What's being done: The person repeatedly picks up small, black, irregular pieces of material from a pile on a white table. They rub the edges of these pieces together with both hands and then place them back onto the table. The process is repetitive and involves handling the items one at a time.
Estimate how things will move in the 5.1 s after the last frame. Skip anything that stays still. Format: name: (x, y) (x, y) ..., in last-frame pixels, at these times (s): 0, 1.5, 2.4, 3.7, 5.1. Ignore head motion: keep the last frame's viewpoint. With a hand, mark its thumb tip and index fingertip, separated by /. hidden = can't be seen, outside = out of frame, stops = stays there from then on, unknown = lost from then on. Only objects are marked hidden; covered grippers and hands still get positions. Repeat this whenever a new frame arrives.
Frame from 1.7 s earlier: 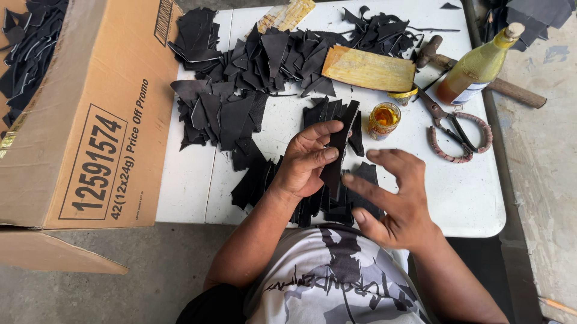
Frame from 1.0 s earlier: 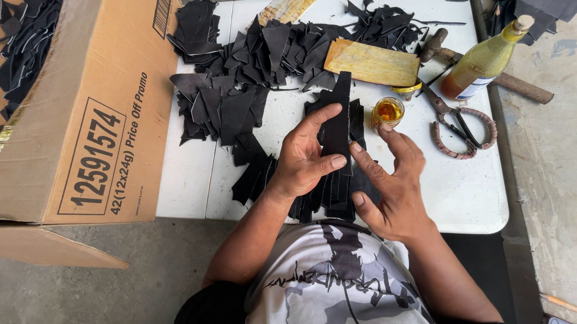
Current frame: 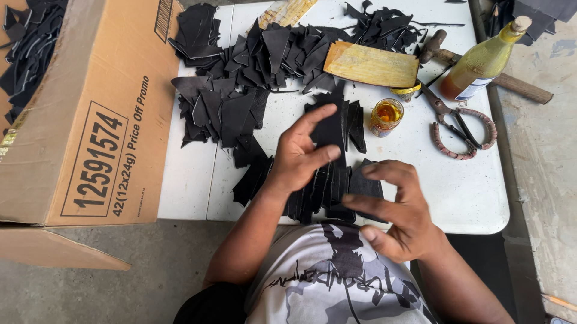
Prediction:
narrow black leather strip: (330, 126) (306, 114) stops
wide pointed black leather piece: hidden hidden (272, 109) (340, 158) (333, 143)
left hand: (336, 148)/(332, 107) (242, 112)/(235, 88) (257, 97)/(252, 77) (335, 160)/(349, 127) (333, 158)/(334, 132)
right hand: (365, 231)/(353, 199) (392, 130)/(396, 109) (379, 142)/(390, 118) (382, 168)/(378, 119) (376, 204)/(354, 151)

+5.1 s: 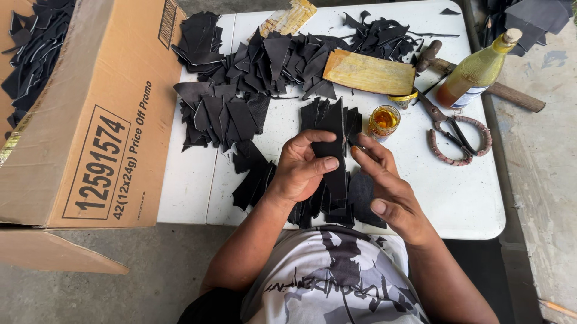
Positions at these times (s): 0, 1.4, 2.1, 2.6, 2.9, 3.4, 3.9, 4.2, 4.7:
wide pointed black leather piece: (333, 148) (328, 135) (326, 156) (336, 172) (333, 164) (298, 140) (302, 135) (298, 132) (362, 182)
left hand: (332, 164)/(333, 137) (332, 160)/(333, 114) (319, 169)/(320, 128) (327, 177)/(328, 134) (328, 174)/(327, 131) (295, 139)/(289, 117) (288, 122)/(297, 114) (289, 126)/(294, 116) (345, 188)/(349, 189)
right hand: (375, 209)/(353, 156) (352, 211)/(349, 174) (378, 171)/(382, 130) (363, 175)/(366, 127) (355, 202)/(358, 157) (451, 135)/(504, 98) (395, 107)/(402, 54) (400, 110)/(405, 70) (418, 114)/(424, 75)

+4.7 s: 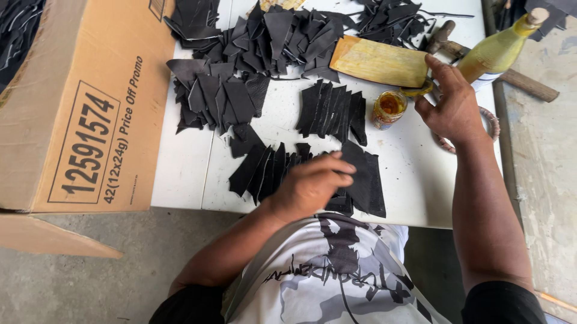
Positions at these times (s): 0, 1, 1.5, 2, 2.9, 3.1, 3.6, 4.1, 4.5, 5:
tapered black leather piece: hidden hidden hidden (282, 90) (328, 162) (329, 161) (327, 163) (327, 159) (324, 140) (319, 142)
left hand: (341, 179)/(346, 180) (246, 110)/(225, 100) (235, 93)/(227, 90) (280, 113)/(276, 100) (328, 166)/(339, 127) (327, 167)/(341, 127) (322, 164)/(339, 124) (322, 158)/(336, 120) (322, 155)/(327, 129) (313, 157)/(320, 121)
right hand: (421, 100)/(429, 57) (383, 127)/(389, 98) (371, 134)/(385, 109) (388, 137)/(397, 108) (396, 179)/(366, 132) (388, 183)/(364, 132) (363, 183)/(356, 139) (346, 198)/(343, 164) (394, 123)/(397, 100) (370, 172)/(365, 130)

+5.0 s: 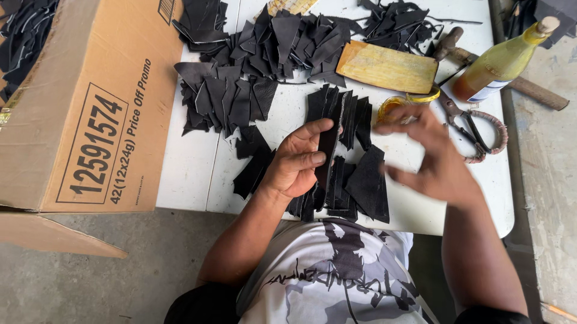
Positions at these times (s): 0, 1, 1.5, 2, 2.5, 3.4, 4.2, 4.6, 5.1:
tapered black leather piece: (329, 144) (341, 143) (340, 140) (334, 136) (329, 138) (329, 154) (327, 157) (301, 110) (305, 101)
left hand: (322, 158)/(331, 123) (328, 164)/(346, 117) (330, 167)/(347, 118) (329, 162)/(332, 121) (322, 152)/(320, 112) (320, 143)/(326, 134) (318, 149)/(323, 135) (293, 106)/(289, 99) (293, 102)/(294, 99)
right hand: (378, 176)/(376, 133) (356, 200)/(340, 167) (356, 211)/(350, 177) (371, 190)/(398, 140) (412, 171)/(474, 135) (430, 170)/(492, 140) (394, 184)/(411, 151) (396, 183)/(410, 152) (375, 194)/(381, 161)

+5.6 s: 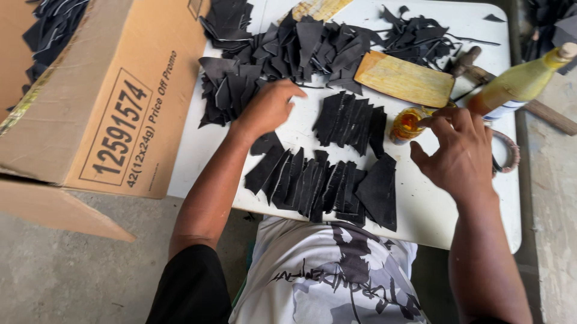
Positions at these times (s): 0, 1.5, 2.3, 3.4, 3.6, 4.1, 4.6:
textured triangular black leather piece: hidden (347, 107) (370, 157) (356, 165) (354, 164) (342, 151) (346, 146)
left hand: (291, 104)/(301, 97) (327, 107)/(323, 98) (369, 171)/(386, 145) (340, 183)/(373, 137) (337, 184)/(369, 139) (342, 170)/(356, 133) (347, 168)/(356, 130)
right hand: (417, 146)/(425, 123) (401, 145)/(441, 102) (387, 130)/(430, 85) (385, 195)/(385, 150) (387, 174)/(392, 137) (412, 138)/(415, 120) (398, 147)/(404, 123)

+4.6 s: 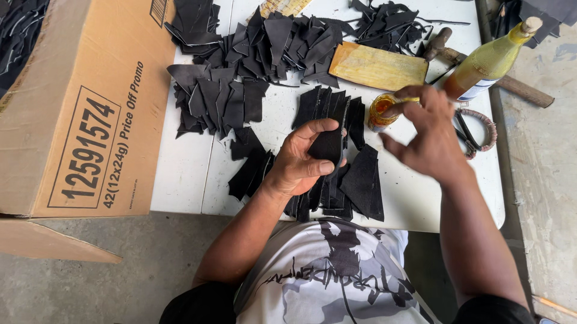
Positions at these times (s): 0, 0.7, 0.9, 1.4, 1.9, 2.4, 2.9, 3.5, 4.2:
textured triangular black leather piece: (327, 144) (330, 138) (333, 140) (333, 132) (333, 127) (336, 131) (333, 132) (339, 155) (326, 147)
left hand: (330, 166)/(335, 126) (333, 157)/(336, 116) (337, 164)/(342, 120) (339, 163)/(340, 111) (341, 160)/(339, 104) (344, 162)/(343, 107) (341, 157)/(343, 105) (333, 181)/(353, 131) (335, 170)/(339, 123)
right hand: (381, 140)/(385, 115) (376, 200)/(360, 145) (371, 194)/(358, 145) (360, 192)/(357, 155) (359, 189)/(353, 168) (360, 188)/(359, 155) (354, 192)/(347, 174) (368, 175)/(370, 144) (379, 156)/(417, 109)

